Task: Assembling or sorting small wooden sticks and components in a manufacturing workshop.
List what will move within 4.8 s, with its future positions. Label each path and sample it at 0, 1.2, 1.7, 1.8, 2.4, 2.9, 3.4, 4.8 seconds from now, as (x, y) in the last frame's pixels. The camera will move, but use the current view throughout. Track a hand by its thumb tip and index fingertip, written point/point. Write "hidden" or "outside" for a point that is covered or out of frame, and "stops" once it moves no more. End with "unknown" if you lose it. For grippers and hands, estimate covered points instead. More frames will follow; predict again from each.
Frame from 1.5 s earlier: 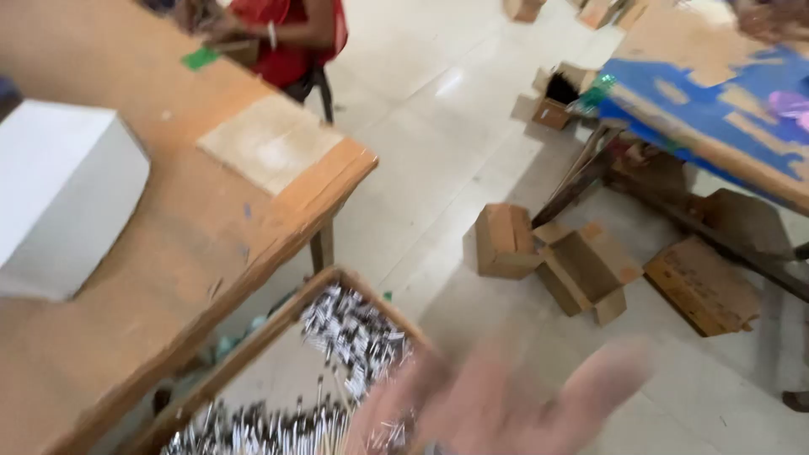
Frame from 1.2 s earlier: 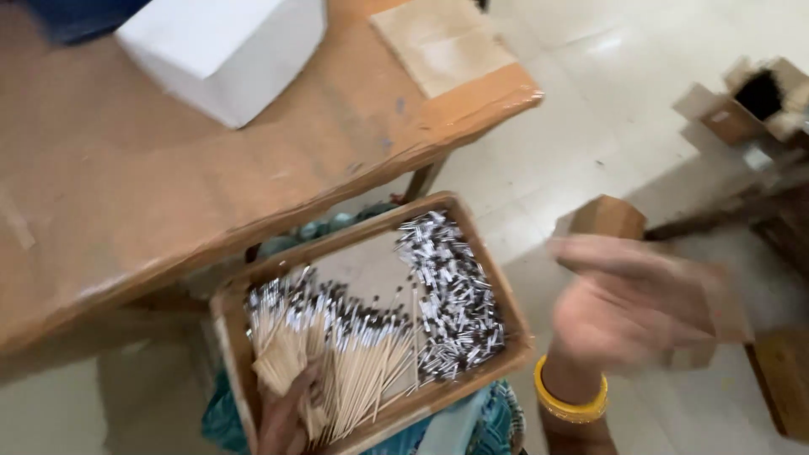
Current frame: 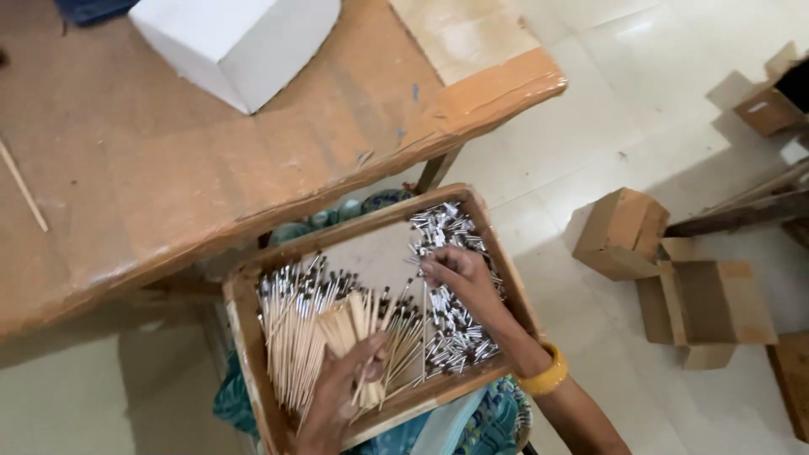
bundle of wooden brush handles: (350, 344) hidden hidden hidden hidden hidden (354, 370) (390, 382)
right hand: (426, 267)/(426, 265) (396, 251)/(402, 255) (410, 271)/(412, 266) (407, 290)/(400, 290) (402, 320)/(400, 330) (387, 329)/(380, 330) (410, 304)/(408, 306) (411, 316)/(409, 322)

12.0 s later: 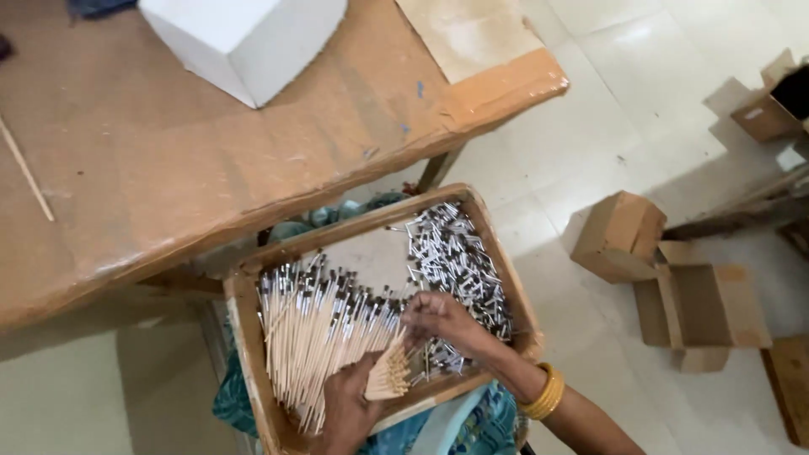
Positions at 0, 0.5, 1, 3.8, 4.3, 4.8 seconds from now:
bundle of wooden brush handles: (386, 375) (369, 365) (353, 354) hidden hidden hidden
right hand: (407, 307)/(407, 312) (406, 233)/(403, 215) (401, 296)/(398, 295) unknown

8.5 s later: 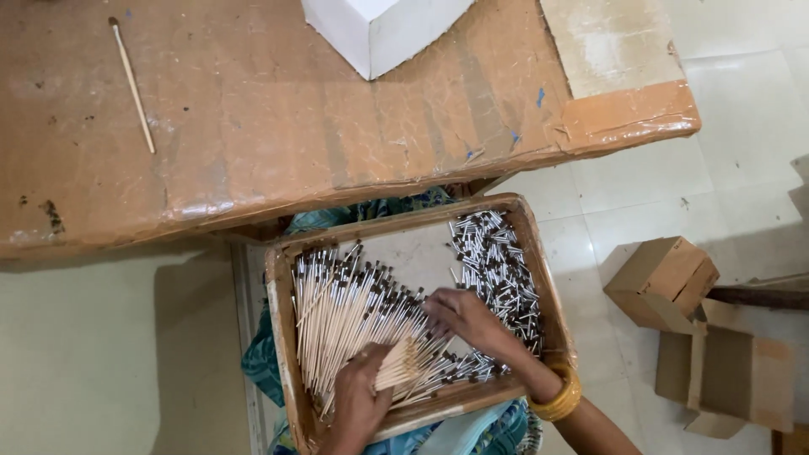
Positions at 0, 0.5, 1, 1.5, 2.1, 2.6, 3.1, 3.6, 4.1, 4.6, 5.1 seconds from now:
bundle of wooden brush handles: (396, 367) (374, 347) (389, 339) (382, 333) (381, 348) (346, 338) (378, 337) (366, 333) (366, 358) (369, 349) (379, 351)
left hand: (392, 374)/(395, 347) (391, 351)/(394, 345) (416, 347)/(418, 334) (421, 346)/(416, 341) (390, 354)/(386, 344) (376, 340)/(363, 329) (406, 340)/(415, 328) (404, 345)/(398, 324) (376, 367)/(378, 348) (392, 353)/(383, 357) (406, 361)/(412, 350)
right hand: (425, 305)/(423, 317) (447, 280)/(452, 276) (461, 286)/(456, 289) (451, 297)/(449, 304) (431, 297)/(427, 301) (460, 256)/(460, 246) (449, 279)/(449, 286) (432, 287)/(432, 291) (458, 245)/(463, 227) (449, 261)/(455, 253) (442, 302)/(439, 307)

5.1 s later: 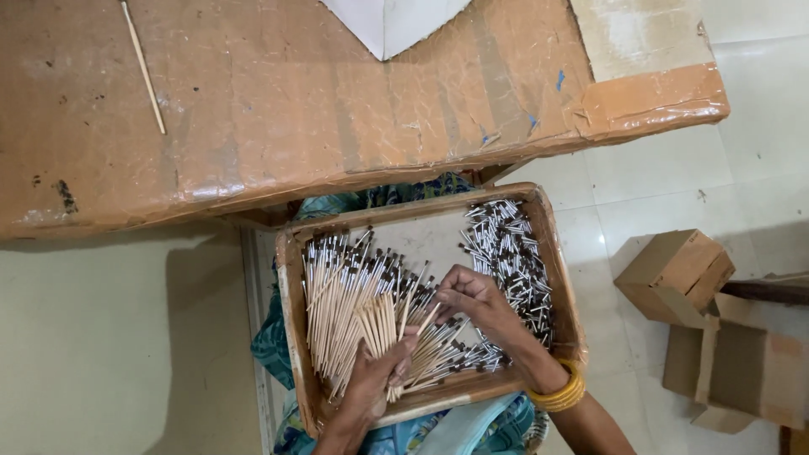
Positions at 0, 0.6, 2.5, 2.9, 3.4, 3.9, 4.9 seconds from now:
bundle of wooden brush handles: (382, 336) (367, 337) (392, 327) (399, 334) hidden hidden (419, 357)
left hand: (410, 347)/(415, 337) (385, 345)/(370, 320) (408, 357)/(418, 351) (428, 343)/(439, 336) unknown
right hand: (447, 289)/(444, 294) (466, 242)/(465, 234) (480, 280)/(472, 279) (488, 287)/(487, 292) (449, 260)/(458, 261) (447, 278)/(446, 274) (455, 293)/(451, 301)

